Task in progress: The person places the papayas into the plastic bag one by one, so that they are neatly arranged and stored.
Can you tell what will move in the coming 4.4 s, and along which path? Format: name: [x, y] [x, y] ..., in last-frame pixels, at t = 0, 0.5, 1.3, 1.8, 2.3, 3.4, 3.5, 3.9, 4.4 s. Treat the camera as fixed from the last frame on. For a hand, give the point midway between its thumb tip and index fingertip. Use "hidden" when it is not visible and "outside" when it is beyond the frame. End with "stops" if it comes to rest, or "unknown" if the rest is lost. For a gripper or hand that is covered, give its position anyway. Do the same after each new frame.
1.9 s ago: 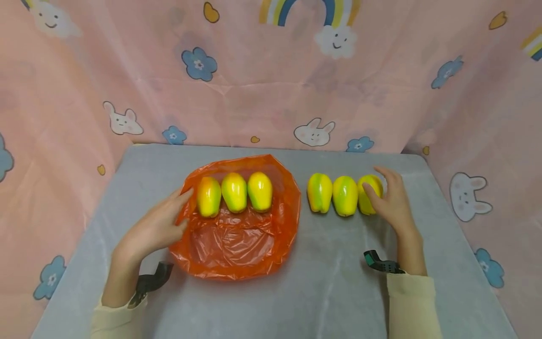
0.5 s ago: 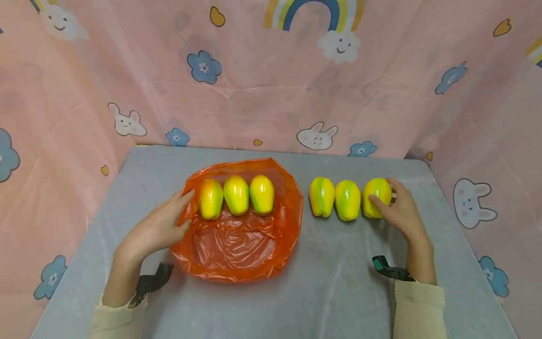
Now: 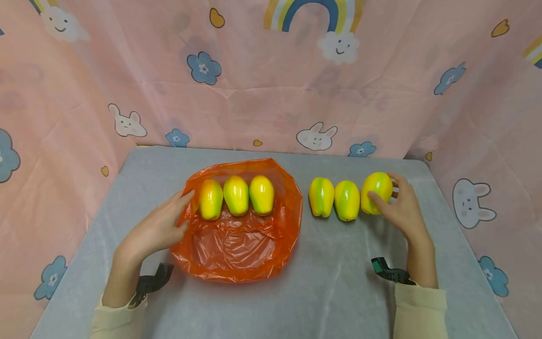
yellow-green papaya: [377, 193] [369, 185] [316, 187] [289, 189] [260, 198] [213, 229] [212, 233] [209, 243] [210, 246]
right hand: [385, 182] [381, 176] [326, 180] [299, 183] [266, 190] [220, 218] [219, 222] [216, 233] [217, 234]

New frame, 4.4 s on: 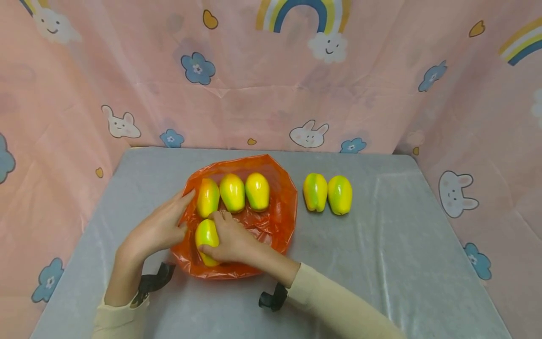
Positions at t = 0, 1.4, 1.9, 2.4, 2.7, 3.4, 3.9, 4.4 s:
yellow-green papaya: [340, 195] [340, 195] [340, 195] [343, 193] [342, 193] [342, 194] [346, 193] [349, 187]
right hand: [215, 231] [319, 183] [338, 178] [342, 181] [346, 181] [346, 184] [351, 184] [354, 178]

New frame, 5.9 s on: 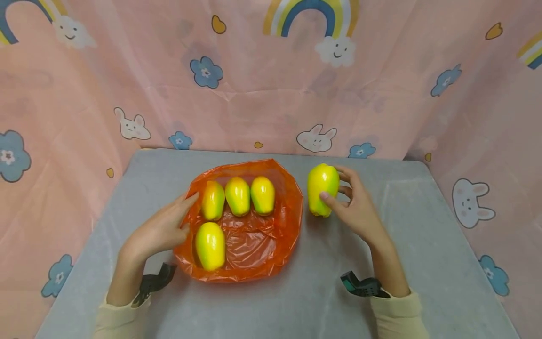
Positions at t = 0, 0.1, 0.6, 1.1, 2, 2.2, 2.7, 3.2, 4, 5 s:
yellow-green papaya: [323, 188] [318, 190] [297, 193] [276, 198] [243, 223] [241, 229] [237, 242] stops
right hand: [333, 181] [329, 182] [308, 185] [285, 191] [250, 213] [248, 218] [242, 231] [246, 228] [283, 201] [333, 180]

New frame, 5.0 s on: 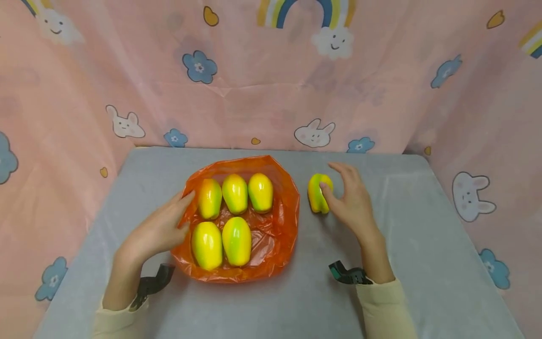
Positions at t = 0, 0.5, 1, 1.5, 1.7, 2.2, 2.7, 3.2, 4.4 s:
yellow-green papaya: [319, 193] [319, 193] [319, 193] [320, 193] [320, 193] [321, 189] [322, 187] [318, 184] [266, 199]
right hand: [332, 176] [328, 182] [325, 183] [328, 184] [328, 185] [329, 183] [330, 180] [328, 178] [278, 193]

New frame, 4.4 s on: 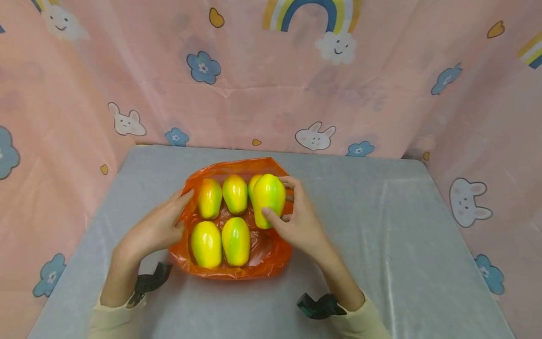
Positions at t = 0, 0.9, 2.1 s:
yellow-green papaya: [268, 201] [263, 229] [262, 234]
right hand: [279, 195] [272, 220] [271, 219]

